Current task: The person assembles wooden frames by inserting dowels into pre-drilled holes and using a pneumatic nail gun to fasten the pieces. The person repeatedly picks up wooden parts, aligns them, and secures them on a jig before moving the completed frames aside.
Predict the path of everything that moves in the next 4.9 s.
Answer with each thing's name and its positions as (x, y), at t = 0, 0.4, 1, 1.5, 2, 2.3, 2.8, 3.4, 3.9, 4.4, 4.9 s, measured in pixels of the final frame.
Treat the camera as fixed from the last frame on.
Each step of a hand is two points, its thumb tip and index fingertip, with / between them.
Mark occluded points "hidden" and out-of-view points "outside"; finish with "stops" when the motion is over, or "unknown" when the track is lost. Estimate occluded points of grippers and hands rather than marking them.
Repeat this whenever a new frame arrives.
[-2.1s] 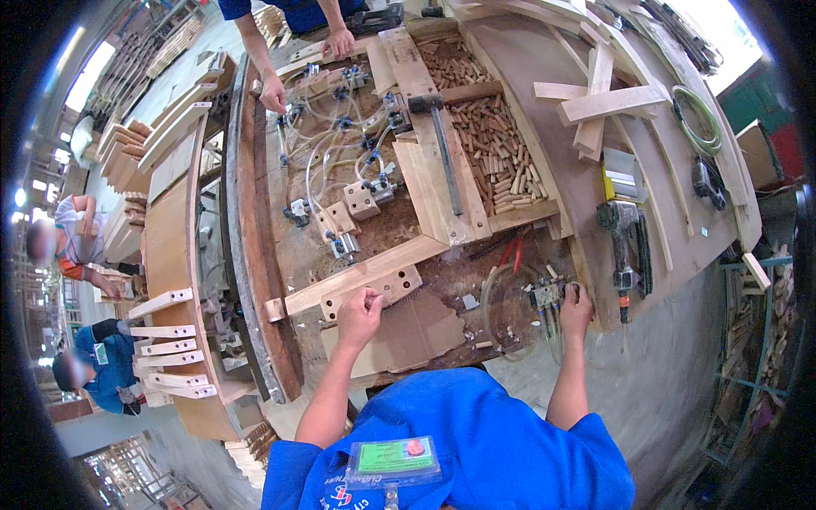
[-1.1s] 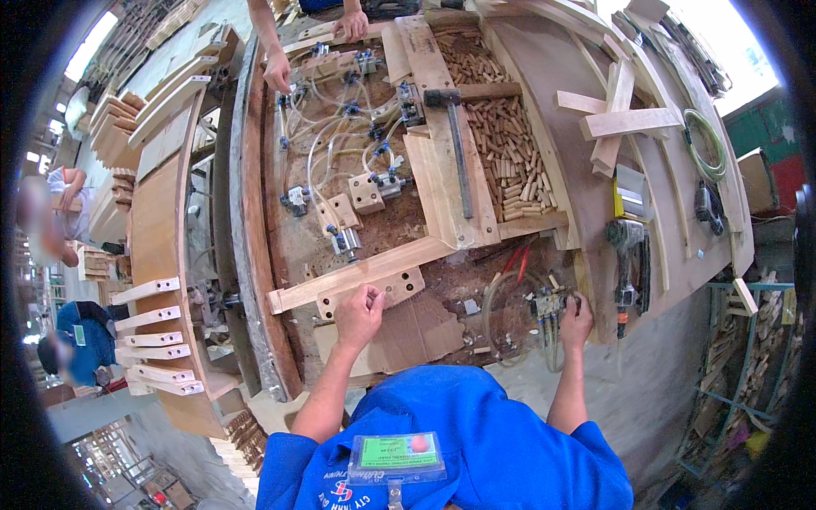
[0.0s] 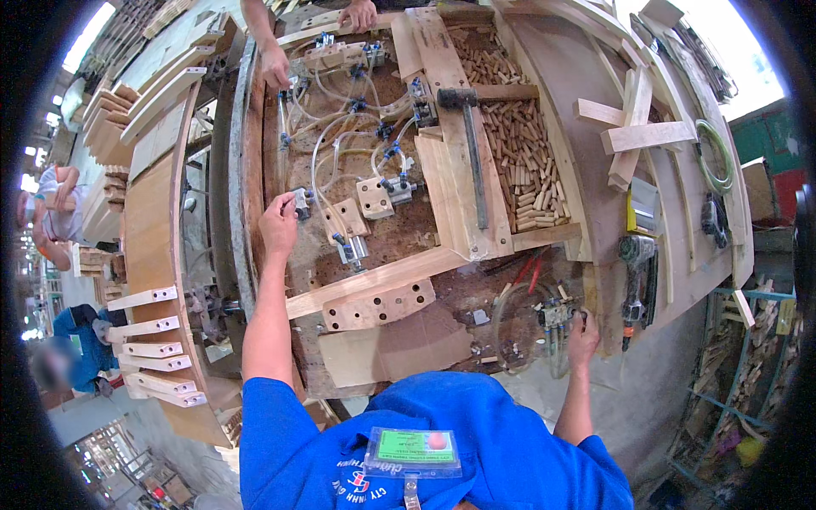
pneumatic nail gun: (637, 275) (637, 275) (637, 275) (644, 269) (536, 313) (507, 325) (527, 320) (537, 318) (538, 314) (540, 316) (542, 320)
left hand: (293, 195)/(293, 191) (291, 196)/(291, 190) (291, 198)/(286, 187) (345, 243)/(340, 235) (482, 323)/(482, 306) (499, 324)/(494, 320) (515, 319)/(502, 318) (520, 318)/(510, 313) (520, 315)/(512, 308) stops
right hand: (579, 310)/(584, 302) (577, 306)/(577, 303) (619, 293)/(637, 285) (641, 260)/(642, 267) (565, 304)/(540, 324) (533, 329)/(509, 329) (582, 309)/(588, 303) (588, 316)/(591, 313) (579, 316)/(583, 317) (579, 317)/(581, 322) (589, 317)/(592, 314)

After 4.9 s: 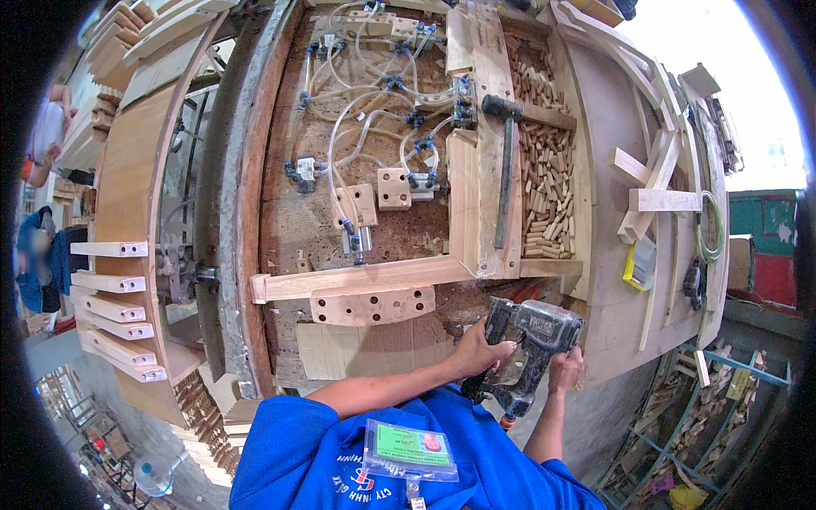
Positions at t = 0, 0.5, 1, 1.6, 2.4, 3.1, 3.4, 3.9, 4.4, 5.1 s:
pneumatic nail gun: (533, 348) (524, 335) (504, 296) (503, 296) (604, 326) (621, 334) stops
L-shaped wooden frame: (435, 270) (435, 270) (435, 270) (435, 270) (435, 270) (435, 270) (435, 270) (435, 268) (434, 266) (486, 261)
left hand: (514, 344)/(509, 331) (507, 330)/(500, 321) (489, 299)/(482, 295) (489, 298)/(482, 292) (454, 291)/(449, 271) (301, 201)/(296, 189) (319, 249)/(314, 241) (343, 270)/(332, 264) (356, 286)/(336, 264) (329, 295)/(317, 279)
right hand: (567, 347)/(570, 345) (548, 338)/(510, 330) (517, 282)/(484, 287) (508, 281)/(481, 286) (612, 321)/(604, 316) (575, 341)/(591, 332) (547, 343)/(564, 337) (543, 346)/(560, 336) (544, 344)/(560, 337) (556, 336)/(572, 325)

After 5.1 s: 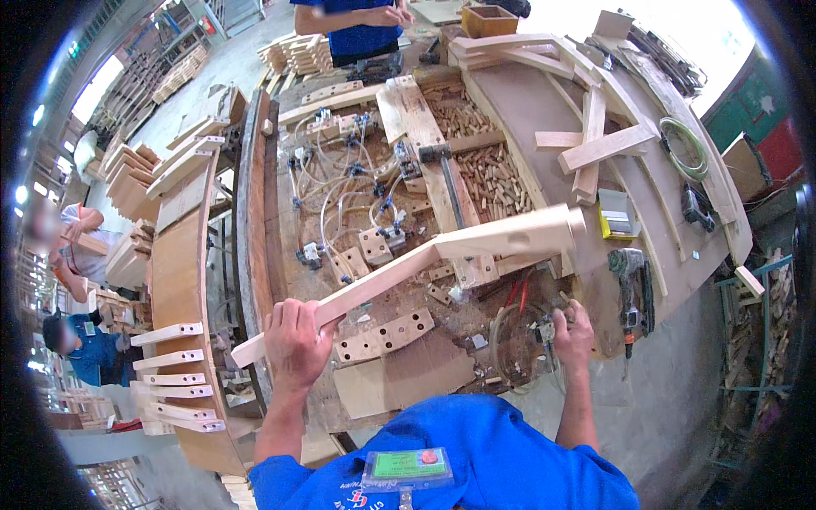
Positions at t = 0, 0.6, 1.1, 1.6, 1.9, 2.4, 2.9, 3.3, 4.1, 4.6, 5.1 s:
L-shaped wooden frame: (421, 258) (406, 242) (434, 229) (469, 224) (494, 219) (500, 216) (478, 210) (489, 231) (457, 220) (450, 213) (453, 205)
left hand: (332, 321)/(316, 306) (302, 320)/(285, 315) (348, 315)/(332, 279) (398, 318)/(362, 280) (413, 319)/(374, 276) (409, 330)/(365, 283) (414, 332)/(374, 288) (425, 353)/(446, 345) (395, 369)/(446, 366) (389, 369)/(446, 368) (390, 334)/(434, 343)
right hand: (557, 315)/(572, 300) (549, 346)/(514, 310) (585, 342)/(551, 296) (572, 308)/(582, 263) (534, 271)/(543, 213) (556, 254)/(536, 228) (552, 286)/(544, 266) (518, 296)/(552, 251) (456, 286)/(502, 217) (438, 293)/(440, 255) (457, 313)/(469, 283)

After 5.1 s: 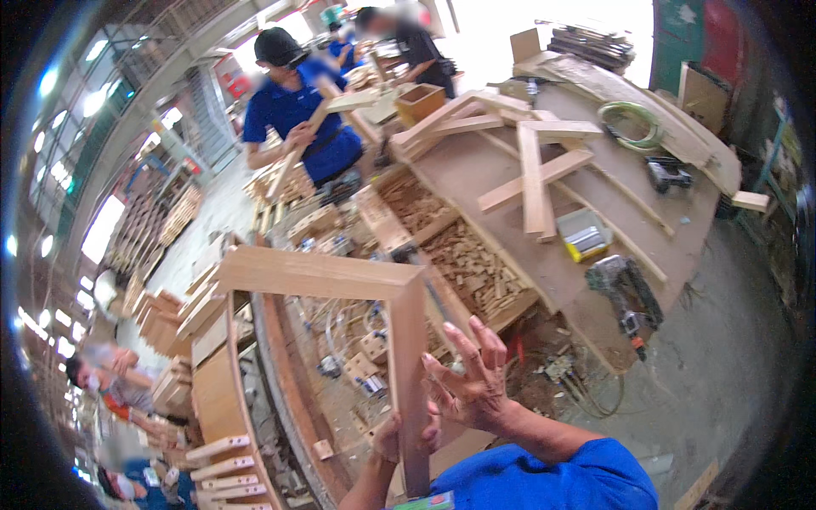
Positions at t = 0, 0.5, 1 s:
L-shaped wooden frame: (407, 300) (441, 157) (596, 139)
left hand: (385, 413)/(431, 413) (473, 267)/(470, 275) (454, 262)/(458, 261)
right hand: (432, 384)/(430, 359) (459, 343)/(470, 323) (553, 198)/(576, 199)

